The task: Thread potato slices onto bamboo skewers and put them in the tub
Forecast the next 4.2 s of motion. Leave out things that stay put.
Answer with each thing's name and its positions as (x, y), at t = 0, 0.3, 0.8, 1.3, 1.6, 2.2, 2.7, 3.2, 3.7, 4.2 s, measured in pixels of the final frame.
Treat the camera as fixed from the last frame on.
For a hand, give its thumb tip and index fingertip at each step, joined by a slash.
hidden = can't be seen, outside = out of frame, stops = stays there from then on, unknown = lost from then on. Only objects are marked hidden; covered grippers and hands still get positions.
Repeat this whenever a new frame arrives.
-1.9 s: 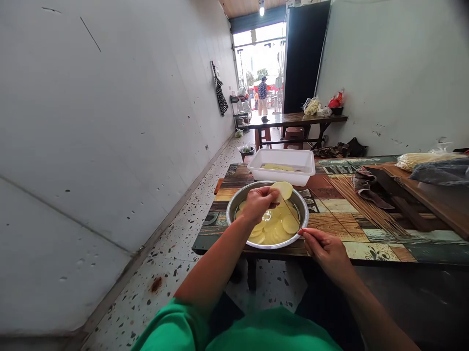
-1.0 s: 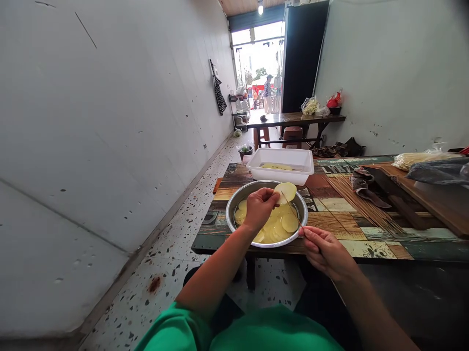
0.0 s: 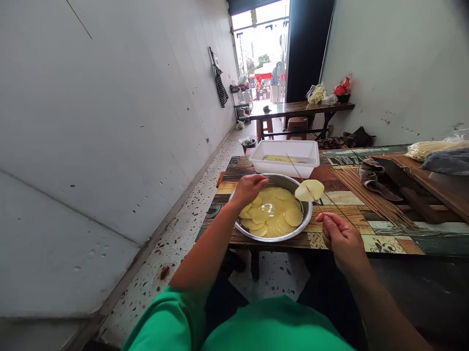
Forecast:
bamboo skewer: (309, 191) (313, 189) (300, 201) (300, 198) (300, 196) (319, 190) (307, 204) (297, 211) stops
potato slice: (309, 191) (313, 190) (301, 202) (303, 197) (300, 194) (324, 196) (310, 207) (305, 218) stops
left hand: (274, 183)/(272, 185) (283, 199)/(285, 189) (272, 186)/(275, 187) (301, 185)/(296, 196) (304, 192)/(298, 204) (287, 185)/(286, 188) (273, 198)/(275, 189) (266, 176)/(263, 175) (268, 177)/(265, 177) (270, 179)/(271, 182)
right hand: (321, 214)/(315, 219) (322, 215)/(319, 220) (314, 224)/(311, 231) unknown

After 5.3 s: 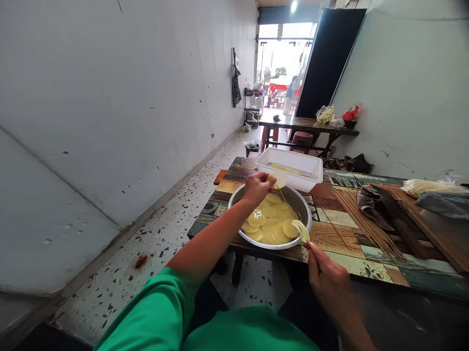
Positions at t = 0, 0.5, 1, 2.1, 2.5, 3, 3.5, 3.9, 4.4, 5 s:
bamboo skewer: (295, 220) (298, 217) (300, 218) (298, 216) (301, 216) (305, 224) (304, 225) (303, 216) (321, 206) (309, 214)
potato slice: (301, 231) (303, 230) (310, 231) (303, 227) (308, 229) (314, 238) (311, 239) (309, 226) (326, 217) (314, 224)
potato slice: (278, 179) (278, 176) (277, 176) (286, 178) (287, 177) (289, 179) (290, 181) (295, 191) (320, 197) (308, 204)
left hand: (276, 179)/(274, 179) (278, 175)/(273, 176) (272, 177)/(274, 174) (281, 177)/(279, 177) (282, 173)/(280, 174) (284, 175)/(283, 177) (285, 182)/(289, 182) (291, 191)/(294, 194) (281, 188)/(281, 186) (275, 195)/(275, 195)
right hand: (306, 251)/(304, 247) (318, 249)/(311, 250) (318, 247)/(310, 244) (311, 244)/(302, 247) (316, 251)/(308, 253) (316, 258)/(315, 255) (324, 259)/(315, 266) (318, 241)/(310, 246) (330, 235)/(323, 238) (324, 242)/(316, 247)

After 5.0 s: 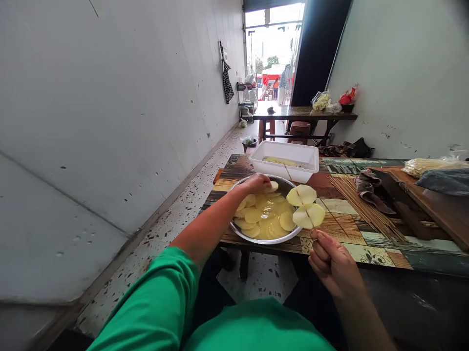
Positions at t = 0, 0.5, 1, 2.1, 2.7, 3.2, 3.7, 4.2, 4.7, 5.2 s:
bamboo skewer: (303, 206) (288, 213) (289, 213) (290, 215) (289, 214) (291, 213) (294, 210) (295, 209) (289, 211) (288, 211)
potato slice: (309, 215) (294, 224) (296, 224) (295, 226) (294, 223) (297, 224) (301, 221) (301, 219) (293, 223) (293, 222)
potato slice: (301, 196) (286, 206) (288, 206) (287, 208) (286, 205) (288, 205) (291, 204) (292, 201) (286, 202) (286, 203)
potato slice: (272, 186) (265, 173) (267, 169) (272, 176) (271, 172) stops
left hand: (272, 189)/(271, 189) (267, 178)/(265, 176) (269, 174)/(267, 174) (268, 180)/(269, 181) (269, 171)/(266, 170) unknown
right hand: (319, 233)/(312, 238) (305, 239)/(300, 243) (307, 241)/(301, 245) (305, 242)/(301, 245) (302, 241)/(298, 246) (306, 238)/(302, 243) (308, 234)/(305, 238) (309, 233)/(305, 237) (301, 239)/(297, 244) (302, 238)/(298, 243)

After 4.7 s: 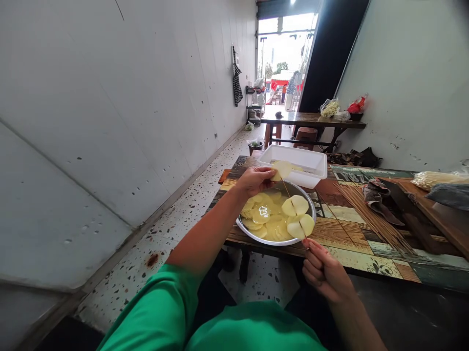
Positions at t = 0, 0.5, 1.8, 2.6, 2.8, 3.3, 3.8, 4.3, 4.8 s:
bamboo skewer: (297, 214) (296, 214) (298, 208) (295, 212) (296, 212) (291, 211) (294, 203) (291, 206) (288, 207)
potato slice: (300, 226) (300, 225) (302, 219) (299, 222) (301, 220) (297, 222) (300, 213) (296, 215) (294, 222)
potato slice: (295, 206) (294, 206) (296, 198) (291, 202) (292, 201) (288, 203) (294, 191) (292, 194) (288, 191)
potato slice: (281, 171) (280, 172) (289, 175) (282, 182) (283, 181) (279, 182) (283, 171) (281, 173) (275, 176)
left hand: (277, 171)/(277, 170) (278, 172)/(277, 172) (286, 176)/(286, 180) (280, 178)/(278, 182) (278, 178)/(278, 182) (278, 178)/(274, 182) (293, 193)/(291, 199) (293, 190)/(288, 193) (287, 186)/(283, 191)
right hand: (308, 243)/(303, 247) (310, 242)/(305, 247) (309, 235)/(302, 237) (310, 239)/(304, 245) (308, 238)/(303, 240) (312, 239)/(304, 243) (307, 229)/(299, 234) (303, 232)/(297, 235) (300, 236)/(295, 233)

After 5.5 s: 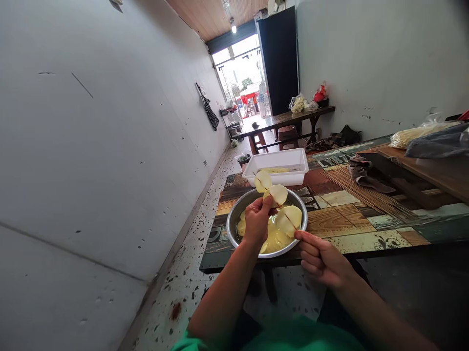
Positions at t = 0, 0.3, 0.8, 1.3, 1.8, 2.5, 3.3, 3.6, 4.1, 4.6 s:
bamboo skewer: (281, 210) (287, 210) (286, 209) (284, 205) (283, 202) (277, 181) (274, 168) stops
potato slice: (289, 219) (295, 223) (294, 222) (292, 213) (292, 212) (285, 214) (279, 168) (280, 170) (280, 170) hidden
potato slice: (277, 195) (283, 196) (283, 197) (277, 193) (280, 192) (274, 178) (270, 169) (271, 170) (271, 170) hidden
potato slice: (263, 181) (267, 183) (270, 181) (266, 178) (268, 177) (263, 172) (260, 169) (260, 171) (260, 171) hidden
left hand: (274, 195)/(276, 200) (282, 196)/(282, 204) (282, 198)/(283, 202) (291, 206)/(295, 211) (288, 204)/(293, 201) (276, 210)/(280, 203) (273, 229)/(277, 230) (275, 232)/(278, 232) (274, 232)/(277, 234) (265, 214)/(267, 209)
right hand: (300, 234)/(297, 240) (299, 237)/(298, 236) (308, 234)/(305, 238) (300, 228)/(299, 235) (303, 228)/(304, 232) unknown

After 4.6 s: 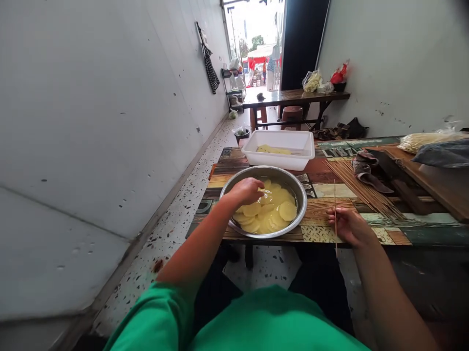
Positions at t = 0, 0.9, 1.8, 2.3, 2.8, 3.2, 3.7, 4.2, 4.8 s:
bamboo skewer: (336, 216) (339, 213) (316, 212) (297, 203) (295, 208) (292, 212) (297, 206) (342, 219) (284, 210)
small potato slice: (264, 191) (266, 189) (264, 174) hidden hidden hidden hidden hidden hidden
potato slice: hidden hidden hidden hidden (276, 182) (271, 174) (269, 170) (263, 175) (264, 173)
left hand: (262, 194)/(264, 190) (269, 177)/(264, 183) (261, 173)/(257, 171) (266, 191)/(265, 186) (274, 184)/(271, 182) (271, 170)/(265, 169) (266, 176)/(259, 166) (267, 176)/(256, 172) (266, 173)/(254, 171)
right hand: (333, 210)/(334, 211) (338, 213)/(337, 214) (322, 215)/(314, 210) (302, 217)/(299, 214) (301, 221)/(294, 219) (296, 221)/(291, 219) (304, 218)/(300, 217) (353, 210)/(339, 207) (287, 222)/(284, 213)

